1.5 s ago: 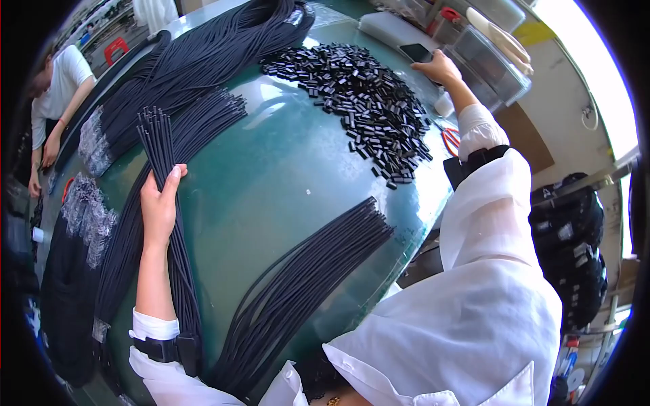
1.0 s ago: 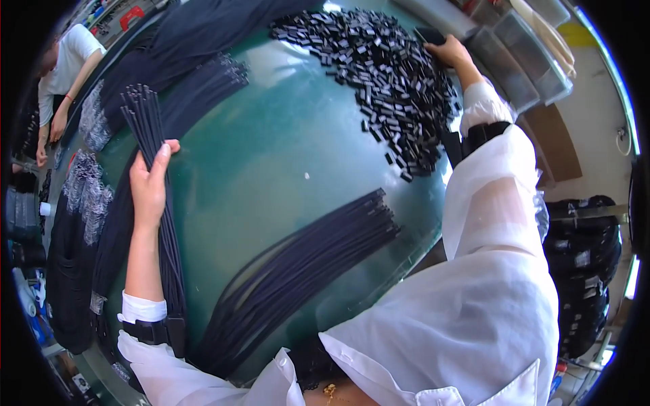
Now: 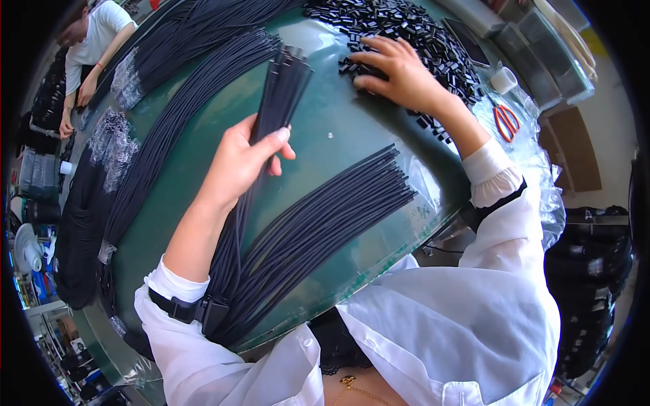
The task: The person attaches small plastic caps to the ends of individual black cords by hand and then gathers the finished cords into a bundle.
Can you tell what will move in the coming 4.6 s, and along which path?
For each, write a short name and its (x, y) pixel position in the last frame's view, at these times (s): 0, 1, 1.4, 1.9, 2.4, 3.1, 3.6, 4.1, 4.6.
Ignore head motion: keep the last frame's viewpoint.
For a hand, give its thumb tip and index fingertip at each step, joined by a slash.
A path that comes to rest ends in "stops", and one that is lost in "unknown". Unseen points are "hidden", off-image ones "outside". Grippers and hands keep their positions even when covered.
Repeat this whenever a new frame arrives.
bundle of black cords: (262, 142) (239, 138) (243, 133) (269, 136) (264, 134) (227, 136) (232, 136) (231, 136) (244, 144)
small black plastic cap: hidden (322, 75) (316, 82) (317, 108) (301, 123) (280, 145) stops
small black plastic cap: hidden hidden hidden hidden hidden (345, 69) (324, 75) (311, 84) (281, 118)
single black cord: hidden (278, 100) (284, 100) (302, 116) (298, 116) (263, 163) stops
single black cord: hidden hidden hidden hidden hidden (271, 90) (278, 96) (280, 100) (273, 114)
left hand: (288, 132)/(288, 133) (266, 110)/(268, 119) (274, 111)/(272, 115) (295, 121)/(287, 125) (292, 121)/(289, 128) (255, 104)/(251, 118) (262, 104)/(259, 121) (268, 107)/(250, 125) (277, 118)/(272, 131)
right hand: (362, 81)/(356, 56) (325, 70)/(318, 70) (321, 73)/(306, 68) (321, 106)/(309, 97) (306, 96)/(320, 100) (340, 72)/(334, 63) (322, 78)/(321, 70) (313, 81)/(312, 80) (287, 110)/(288, 112)

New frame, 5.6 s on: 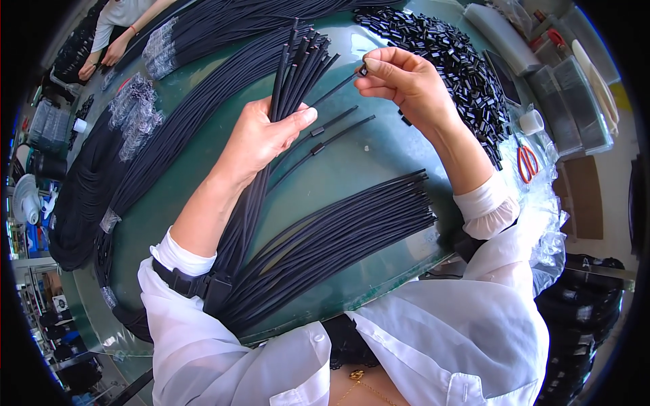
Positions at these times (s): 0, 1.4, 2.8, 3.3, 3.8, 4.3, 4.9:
small black plastic cap: hidden hidden hidden (339, 80) (336, 77) (324, 102) (294, 130)
single black cord: hidden (331, 95) (317, 110) hidden hidden hidden hidden
single black cord: hidden hidden hidden (311, 84) (316, 89) (315, 111) (310, 114)
left hand: (316, 113)/(307, 115) (308, 105)/(304, 113) (307, 99)/(303, 112) (303, 94)/(289, 111) (305, 96)/(299, 102) (305, 109)/(298, 118) (303, 96)/(297, 109)
right hand: (369, 60)/(365, 61) (391, 75)/(390, 66) (342, 90)/(341, 92) (343, 87)/(338, 82) (347, 67)/(344, 66) (330, 96)/(331, 107) (392, 64)/(393, 60)

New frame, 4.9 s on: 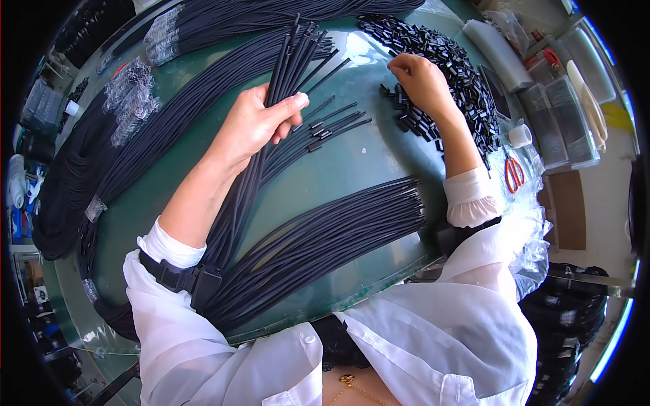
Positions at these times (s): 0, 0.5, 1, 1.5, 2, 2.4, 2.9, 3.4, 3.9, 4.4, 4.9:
small black plastic cap: hidden hidden hidden hidden (373, 73) (363, 82) hidden hidden hidden hidden hidden
small black plastic cap: hidden hidden hidden hidden hidden hidden hidden hidden hidden (367, 73) (358, 85)
single black cord: (325, 78) (329, 86) (330, 92) (326, 107) hidden hidden hidden hidden hidden hidden hidden
single black cord: hidden hidden hidden hidden hidden hidden hidden hidden (312, 72) (330, 83) (328, 90)
left hand: (307, 94)/(300, 106) (310, 96)/(302, 106) (310, 99)/(300, 111) (314, 108)/(310, 120) (306, 94)/(299, 102) (308, 99)/(299, 106) (310, 108)/(306, 115) (298, 86)/(296, 93) (304, 91)/(300, 99) (305, 93)/(297, 100) (299, 94)/(295, 106)
right hand: (392, 72)/(393, 68) (369, 86)/(370, 79) (365, 82)/(359, 81) (342, 102)/(342, 100) (374, 81)/(372, 73) (369, 84)/(357, 76) (339, 109)/(332, 102) (395, 83)/(394, 79) (397, 98)/(398, 92) (376, 70)/(365, 68) (367, 84)/(356, 78)

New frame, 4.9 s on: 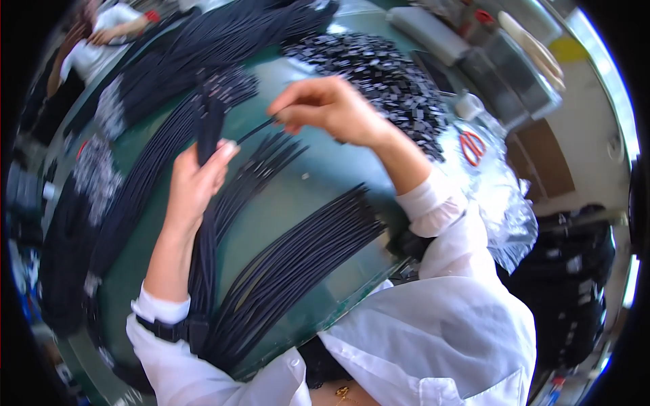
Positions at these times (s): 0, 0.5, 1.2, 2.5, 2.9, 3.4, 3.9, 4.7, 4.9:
bundle of black cords: (207, 178) (195, 179) (220, 179) (222, 191) (227, 181) (236, 182) (218, 181) (222, 175) (223, 176)
small black plastic cap: hidden hidden hidden (306, 109) (292, 129) (287, 147) hidden hidden hidden
single black cord: hidden hidden hidden hidden (273, 146) (278, 154) (256, 151) hidden hidden
left hand: (228, 144)/(230, 154) (212, 149)/(215, 154) (237, 149)/(237, 152) (246, 155)/(241, 162) (256, 151)/(248, 166) (270, 155)/(263, 166) (241, 154)/(236, 162) (251, 146)/(247, 159) (255, 147)/(250, 160)
right hand: (284, 115)/(274, 112) (286, 112)/(279, 112) (414, 69)/(427, 65) (314, 105)/(309, 105) (299, 128)/(291, 127) (294, 145)/(288, 139) (299, 144)/(294, 139) (296, 107)/(291, 106) (295, 105)/(291, 105)

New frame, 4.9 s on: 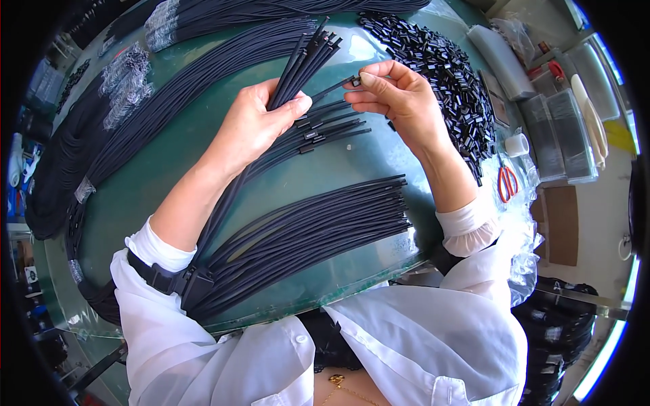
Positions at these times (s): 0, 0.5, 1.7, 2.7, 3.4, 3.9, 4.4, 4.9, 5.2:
bundle of black cords: (268, 117) (266, 123) (274, 124) (260, 118) (225, 97) (234, 98) (254, 108) (272, 125) (278, 115)
small black plastic cap: hidden hidden hidden hidden hidden (332, 57) (365, 71) hidden hidden
single black cord: (328, 90) (330, 94) (326, 114) hidden hidden hidden hidden hidden hidden
single black cord: hidden hidden hidden hidden hidden (303, 50) (331, 80) hidden hidden
left hand: (313, 99)/(302, 110) (310, 106)/(302, 112) (315, 110)/(319, 117) (309, 94)/(298, 102) (259, 52)/(265, 67) (276, 64)/(275, 73) (302, 93)/(291, 100) (314, 117)/(304, 133) (323, 93)/(317, 107)
right hand: (368, 74)/(362, 73) (367, 80)/(364, 81) (342, 118)/(329, 114) (370, 66)/(364, 70) (330, 85)/(331, 80) (336, 53)/(329, 52) (375, 69)/(366, 65) (364, 128)/(352, 117) (393, 63)/(395, 59)

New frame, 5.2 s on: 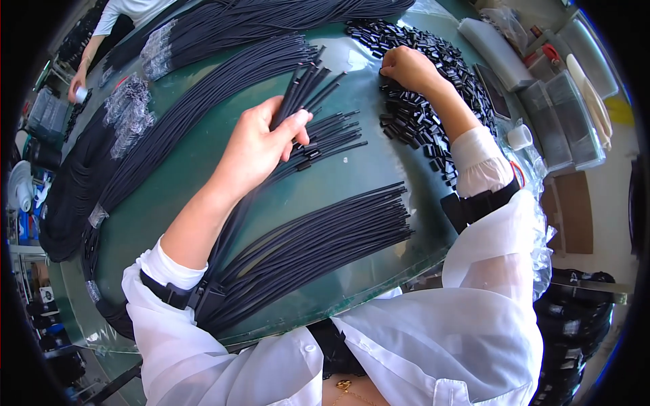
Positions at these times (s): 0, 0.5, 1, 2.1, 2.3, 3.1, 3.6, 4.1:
bundle of black cords: (270, 137) (262, 134) (263, 135) (250, 133) (262, 131) (259, 136) (270, 140) (260, 132)
small black plastic cap: (383, 72) (350, 76) (357, 89) hidden hidden hidden hidden hidden
single black cord: hidden hidden hidden hidden (314, 81) (322, 98) hidden hidden
left hand: (310, 111)/(306, 125) (305, 107)/(293, 125) (306, 109)/(303, 117) (292, 114)/(289, 121) (302, 105)/(297, 115) (300, 113)/(291, 118) (304, 118)/(308, 124) (297, 100)/(292, 118)
right hand: (384, 69)/(386, 64) (359, 71)/(351, 72) (364, 79)/(355, 74) (357, 103)/(361, 105) (382, 75)/(382, 69) (361, 79)/(359, 79) (334, 127)/(328, 127) (378, 57)/(385, 55)

